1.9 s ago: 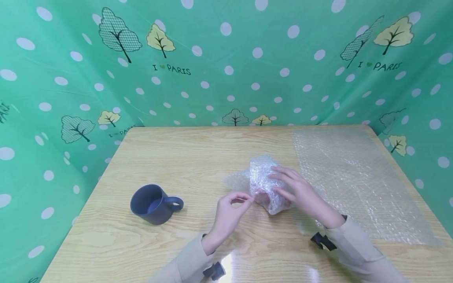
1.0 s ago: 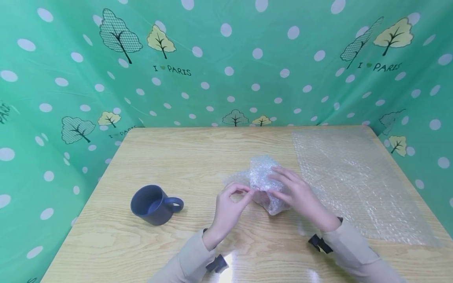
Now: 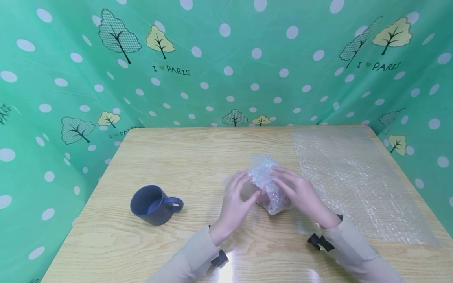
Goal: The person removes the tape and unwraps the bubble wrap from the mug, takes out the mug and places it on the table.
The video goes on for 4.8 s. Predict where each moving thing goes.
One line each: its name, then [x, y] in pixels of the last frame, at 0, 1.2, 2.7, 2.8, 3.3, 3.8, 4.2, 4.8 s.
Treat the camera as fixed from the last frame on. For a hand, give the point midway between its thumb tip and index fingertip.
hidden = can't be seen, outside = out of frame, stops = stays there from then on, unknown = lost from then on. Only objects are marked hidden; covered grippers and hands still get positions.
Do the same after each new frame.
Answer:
clear bubble wrap sheet: [269, 185] [273, 184] [279, 183] [279, 182] [282, 180] [283, 178] stops
left hand: [254, 186] [270, 189] stops
right hand: [270, 178] [277, 171] [288, 160] [290, 159] [297, 154] [302, 150] [305, 147] [306, 145]

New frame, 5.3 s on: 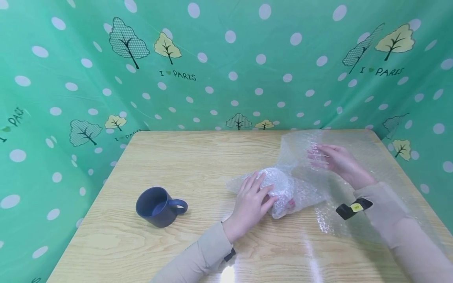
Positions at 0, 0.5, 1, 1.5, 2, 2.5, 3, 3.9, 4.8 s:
right hand: [314, 146] [319, 148] [321, 148] [319, 147] [327, 145] [328, 148] [321, 159] [297, 180] [288, 187]

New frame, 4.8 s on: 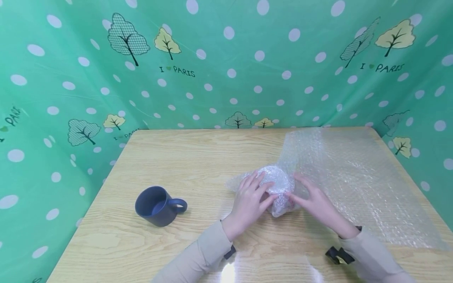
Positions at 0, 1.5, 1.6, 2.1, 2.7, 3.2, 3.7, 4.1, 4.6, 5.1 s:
left hand: [274, 192] [271, 195] [271, 195] [271, 193] [265, 185] [262, 179] [261, 174] [258, 169] [255, 163] [251, 157]

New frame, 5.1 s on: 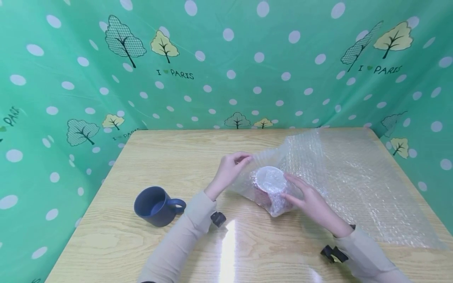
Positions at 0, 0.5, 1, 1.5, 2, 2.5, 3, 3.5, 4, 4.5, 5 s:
left hand: [250, 158] [243, 151] [238, 148] [233, 148] [231, 149] [229, 151] [228, 152] [226, 151] [229, 149] [240, 155] [251, 166]

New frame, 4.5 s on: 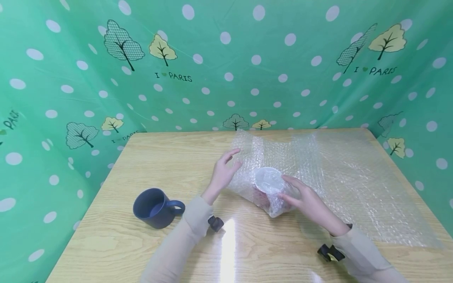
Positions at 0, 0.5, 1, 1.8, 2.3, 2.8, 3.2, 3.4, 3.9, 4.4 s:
left hand: [238, 156] [249, 167] [254, 177] [257, 183] stops

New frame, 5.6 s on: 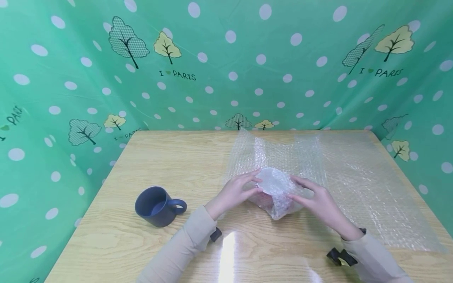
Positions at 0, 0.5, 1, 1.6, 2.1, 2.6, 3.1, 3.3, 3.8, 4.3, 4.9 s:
right hand: [290, 188] [294, 186] [296, 185] [299, 189] [302, 194] [304, 201] [307, 205] [308, 207] [312, 212] [321, 215] [329, 214]

